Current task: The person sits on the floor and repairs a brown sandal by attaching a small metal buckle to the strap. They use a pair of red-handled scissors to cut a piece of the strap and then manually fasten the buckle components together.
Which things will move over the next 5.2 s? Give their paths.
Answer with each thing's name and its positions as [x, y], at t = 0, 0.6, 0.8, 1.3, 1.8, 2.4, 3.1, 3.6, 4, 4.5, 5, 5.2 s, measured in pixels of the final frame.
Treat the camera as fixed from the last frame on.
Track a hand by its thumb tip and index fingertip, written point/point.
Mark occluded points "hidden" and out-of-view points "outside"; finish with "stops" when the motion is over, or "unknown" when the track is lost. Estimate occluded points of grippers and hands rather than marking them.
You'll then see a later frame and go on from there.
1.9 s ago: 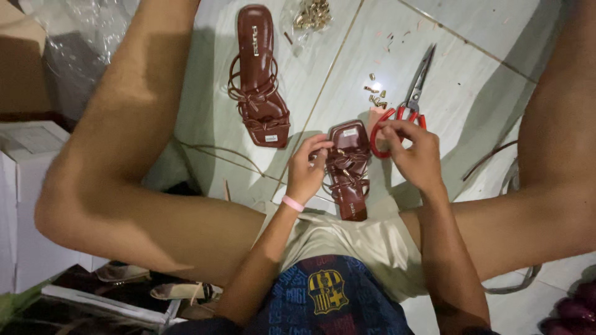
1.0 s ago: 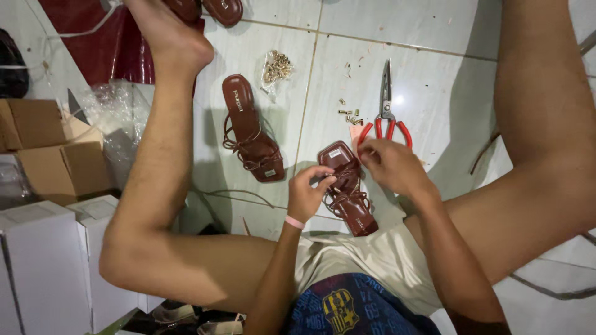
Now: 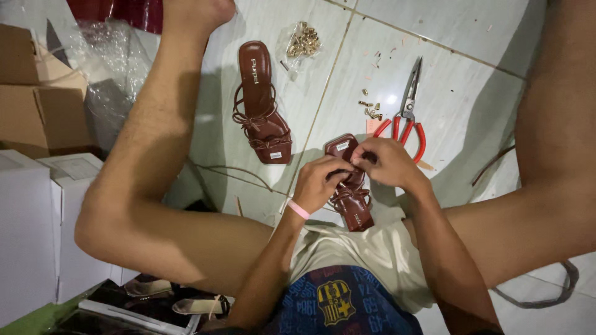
left hand: [344, 175]/[350, 167] [347, 171]/[344, 168] [346, 166]/[346, 161] [343, 166]/[343, 165] [346, 173]/[345, 169] [349, 177]/[347, 172] [353, 173]/[355, 169] [351, 167]/[354, 164] [350, 165]/[352, 162] [348, 165]/[351, 164] [352, 163]/[354, 162] [354, 167]/[355, 166]
right hand: [359, 162]/[356, 157] [354, 168]/[355, 163] [351, 165]/[355, 160] [353, 170]/[353, 162] [350, 169]/[350, 162] [352, 171]/[350, 163] [363, 65]/[369, 58] [360, 129]/[362, 131] [360, 158]/[357, 162] [347, 126]/[351, 123] [387, 145]/[409, 129] [382, 141]/[408, 123]

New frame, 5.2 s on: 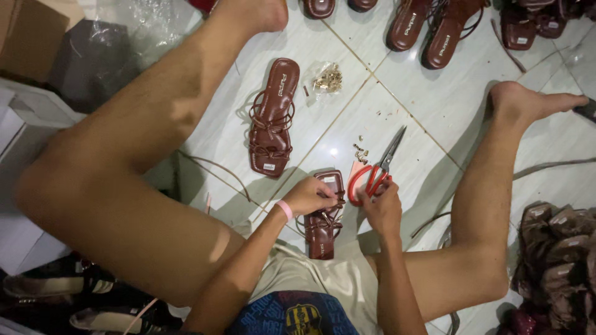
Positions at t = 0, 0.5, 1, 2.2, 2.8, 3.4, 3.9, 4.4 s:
red-handled scissors: [383, 166] [400, 188] [354, 219] [376, 203] [397, 174] stops
left hand: [334, 203]/[333, 203] [322, 195]/[320, 196] [321, 194]/[322, 196] [323, 196]/[324, 196] [325, 198]/[327, 198] stops
right hand: [362, 189]/[385, 182] [379, 202]/[391, 210] [355, 238]/[360, 226] [376, 215]/[374, 208] [386, 178]/[396, 171] [335, 160]/[339, 156] [340, 193]/[338, 190] [337, 196]/[335, 194]

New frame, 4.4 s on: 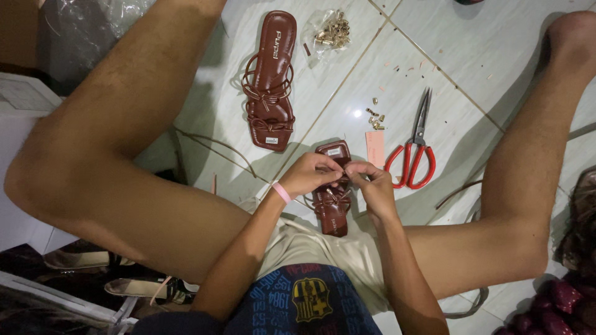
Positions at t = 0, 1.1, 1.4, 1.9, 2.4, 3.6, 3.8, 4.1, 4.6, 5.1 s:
right hand: [350, 172]/[347, 169] [349, 176]/[348, 173] [347, 174]/[350, 172] [349, 176]/[352, 171] [348, 176]/[350, 173] [346, 181]/[347, 174] stops

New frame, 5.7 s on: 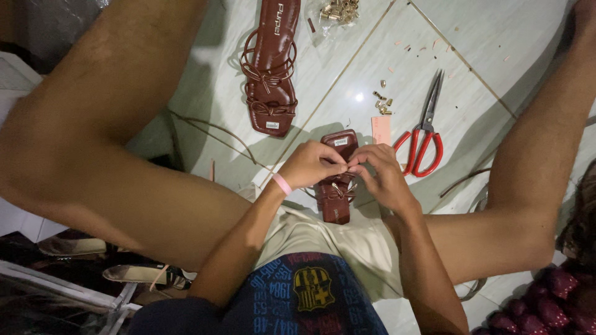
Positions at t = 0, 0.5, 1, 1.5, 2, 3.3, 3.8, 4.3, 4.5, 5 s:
left hand: [343, 170]/[342, 167] [342, 171]/[341, 167] [343, 165]/[343, 164] [330, 178]/[332, 169] [332, 177]/[333, 170] [338, 163]/[338, 158] stops
right hand: [352, 170]/[355, 163] [351, 168]/[353, 162] [352, 165]/[354, 152] [391, 129]/[392, 126] [387, 119]/[391, 115] [353, 165]/[353, 157] [350, 165]/[351, 159] stops

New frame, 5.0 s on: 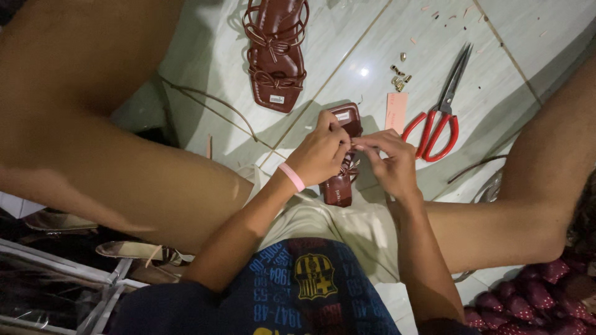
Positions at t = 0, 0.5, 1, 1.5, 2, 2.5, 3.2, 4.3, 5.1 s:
small gold metal fitting: [354, 145] [357, 149] [355, 161] [353, 161] [351, 152] [350, 153] [351, 154] [352, 153] [348, 149]
right hand: [363, 146]/[359, 137] [358, 153]/[358, 146] [358, 164]/[357, 157] [357, 164]/[355, 157] [355, 156]/[355, 147] [354, 155]/[352, 148] [358, 156]/[354, 148] stops

